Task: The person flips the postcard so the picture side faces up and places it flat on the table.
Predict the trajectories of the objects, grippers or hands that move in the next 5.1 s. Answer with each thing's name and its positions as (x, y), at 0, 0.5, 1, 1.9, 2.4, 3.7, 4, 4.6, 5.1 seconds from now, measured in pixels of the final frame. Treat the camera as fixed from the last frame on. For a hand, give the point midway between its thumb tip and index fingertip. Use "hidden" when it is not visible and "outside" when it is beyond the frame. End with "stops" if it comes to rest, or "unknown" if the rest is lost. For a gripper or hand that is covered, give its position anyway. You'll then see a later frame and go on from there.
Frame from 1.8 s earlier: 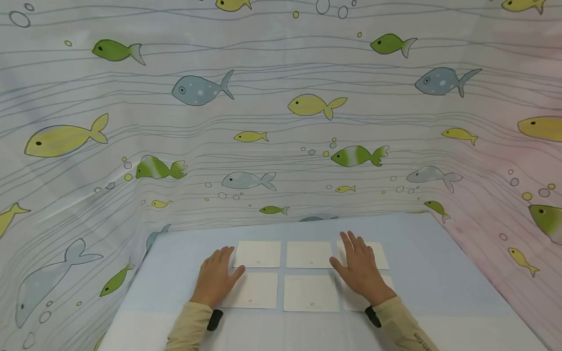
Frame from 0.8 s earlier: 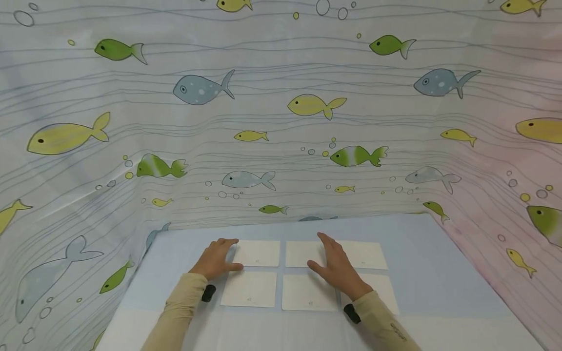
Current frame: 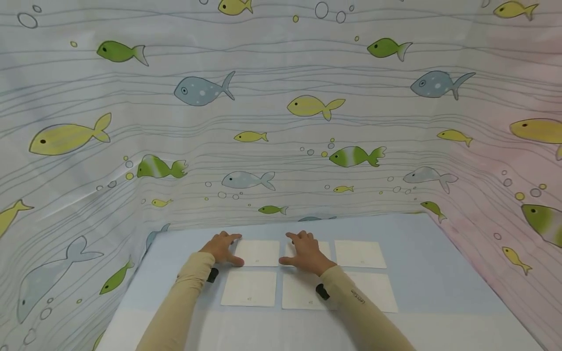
left hand: (236, 252) (235, 254) (235, 252) (231, 242) (230, 239) (233, 263) stops
right hand: (278, 249) (268, 251) (269, 253) (270, 244) (270, 245) (266, 261) stops

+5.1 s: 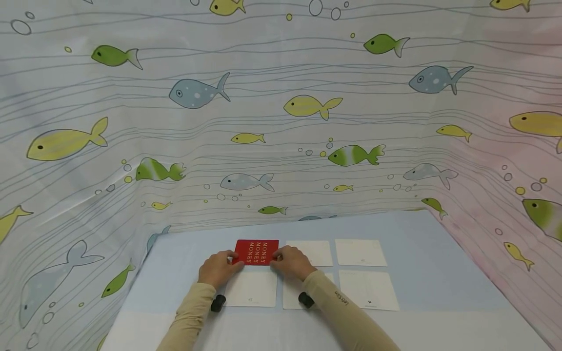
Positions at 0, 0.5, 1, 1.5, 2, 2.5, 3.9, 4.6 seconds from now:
left hand: (233, 262) (233, 263) (228, 269) (227, 283) (228, 285) (226, 281) (225, 276) (222, 273)
right hand: (266, 263) (265, 264) (267, 267) (266, 281) (269, 286) (269, 285) (268, 279) (267, 275)

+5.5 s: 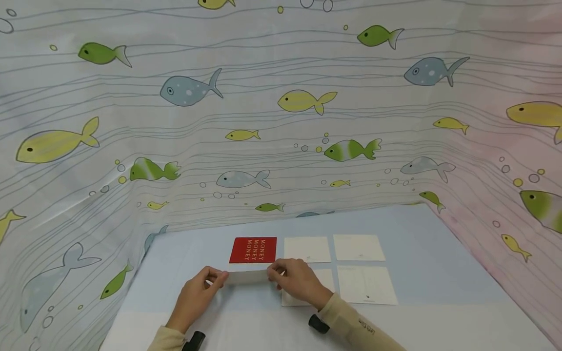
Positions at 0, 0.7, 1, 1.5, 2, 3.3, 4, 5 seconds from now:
white postcard with blue text stripes: (248, 277) (244, 285) (243, 290) (244, 292) (247, 288) stops
left hand: (220, 276) (218, 292) (219, 303) (221, 308) (223, 301) (222, 294) (247, 272) (283, 249)
right hand: (262, 276) (258, 297) (258, 306) (259, 309) (260, 301) (272, 281) (294, 267) (316, 257)

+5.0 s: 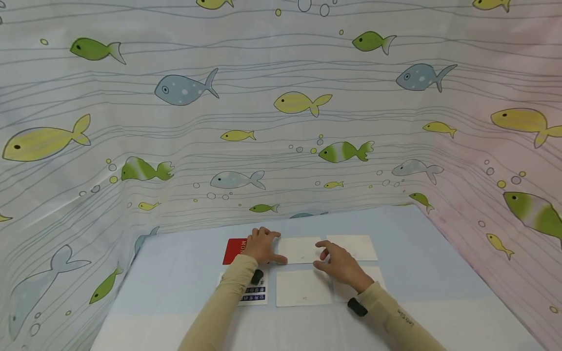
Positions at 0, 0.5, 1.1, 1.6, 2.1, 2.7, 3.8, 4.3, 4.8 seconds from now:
left hand: (278, 250) (278, 251) (279, 247) (278, 242) (275, 242) (278, 246) (280, 262) (281, 269) (281, 268)
right hand: (311, 257) (316, 250) (321, 244) (318, 248) (317, 250) (318, 249) (318, 256) (318, 264) (317, 266)

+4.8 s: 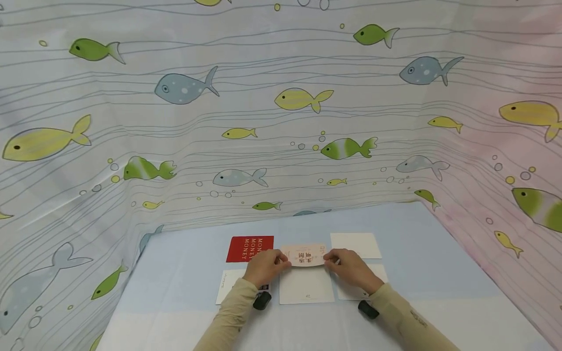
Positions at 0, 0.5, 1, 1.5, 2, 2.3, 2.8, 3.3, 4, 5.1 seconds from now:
left hand: (283, 266) (284, 264) (283, 259) (284, 259) (283, 258) (282, 257) (282, 273) (282, 281) (280, 274) (279, 267)
right hand: (320, 264) (318, 262) (318, 258) (315, 258) (314, 258) (315, 257) (316, 271) (318, 279) (320, 275) (322, 265)

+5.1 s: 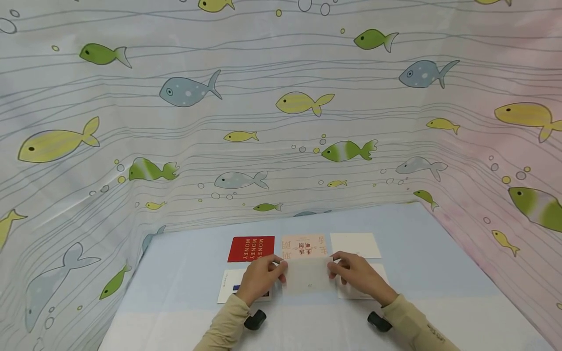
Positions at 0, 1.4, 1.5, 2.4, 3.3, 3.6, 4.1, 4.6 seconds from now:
left hand: (281, 267) (285, 281) (284, 283) (283, 293) (284, 295) stops
right hand: (324, 265) (326, 274) (326, 275) (324, 287) stops

